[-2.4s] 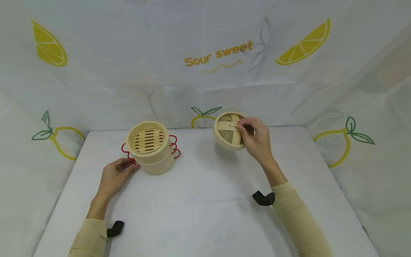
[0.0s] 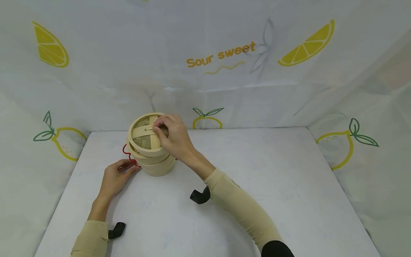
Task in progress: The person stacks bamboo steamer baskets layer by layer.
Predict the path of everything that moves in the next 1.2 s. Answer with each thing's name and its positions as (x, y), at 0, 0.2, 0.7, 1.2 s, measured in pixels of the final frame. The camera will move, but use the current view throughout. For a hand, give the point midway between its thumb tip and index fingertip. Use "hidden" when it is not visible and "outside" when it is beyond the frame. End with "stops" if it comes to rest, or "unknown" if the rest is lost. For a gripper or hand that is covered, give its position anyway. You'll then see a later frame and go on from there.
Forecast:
round woven bamboo steamer lid: (148, 133) (145, 133) (139, 133) (141, 135)
right hand: (158, 128) (155, 128) (149, 129) (149, 130)

